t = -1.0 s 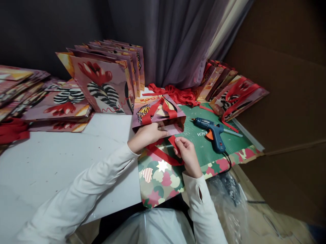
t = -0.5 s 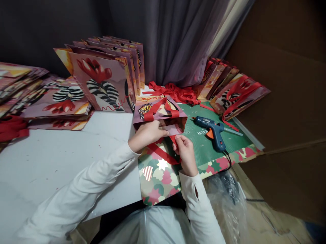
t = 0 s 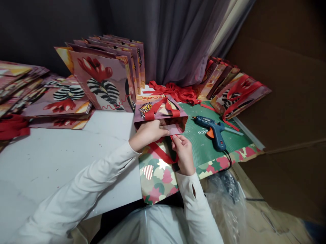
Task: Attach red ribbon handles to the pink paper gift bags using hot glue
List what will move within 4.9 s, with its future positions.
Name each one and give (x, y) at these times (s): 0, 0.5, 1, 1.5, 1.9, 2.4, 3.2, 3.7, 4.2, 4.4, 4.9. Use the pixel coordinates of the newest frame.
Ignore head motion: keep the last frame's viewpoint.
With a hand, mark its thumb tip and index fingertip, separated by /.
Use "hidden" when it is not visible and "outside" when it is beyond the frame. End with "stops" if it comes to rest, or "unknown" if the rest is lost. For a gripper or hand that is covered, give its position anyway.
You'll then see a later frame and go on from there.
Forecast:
left hand: (168, 132)/(163, 130) (168, 132)/(164, 131) (168, 132)/(164, 130) (169, 134)/(164, 133) (169, 133)/(166, 132) (150, 142)/(154, 143) (147, 151)/(156, 148) (149, 143)/(156, 138) (153, 135)/(158, 131) stops
right hand: (173, 135)/(173, 140) (173, 134)/(171, 142) (172, 136)/(171, 141) (172, 135)/(170, 143) (174, 134)/(173, 139) (174, 138)/(176, 138) (180, 118)/(176, 116) (181, 130)/(182, 116) (166, 166)/(162, 165) (164, 155)/(160, 149) (156, 138)/(156, 141)

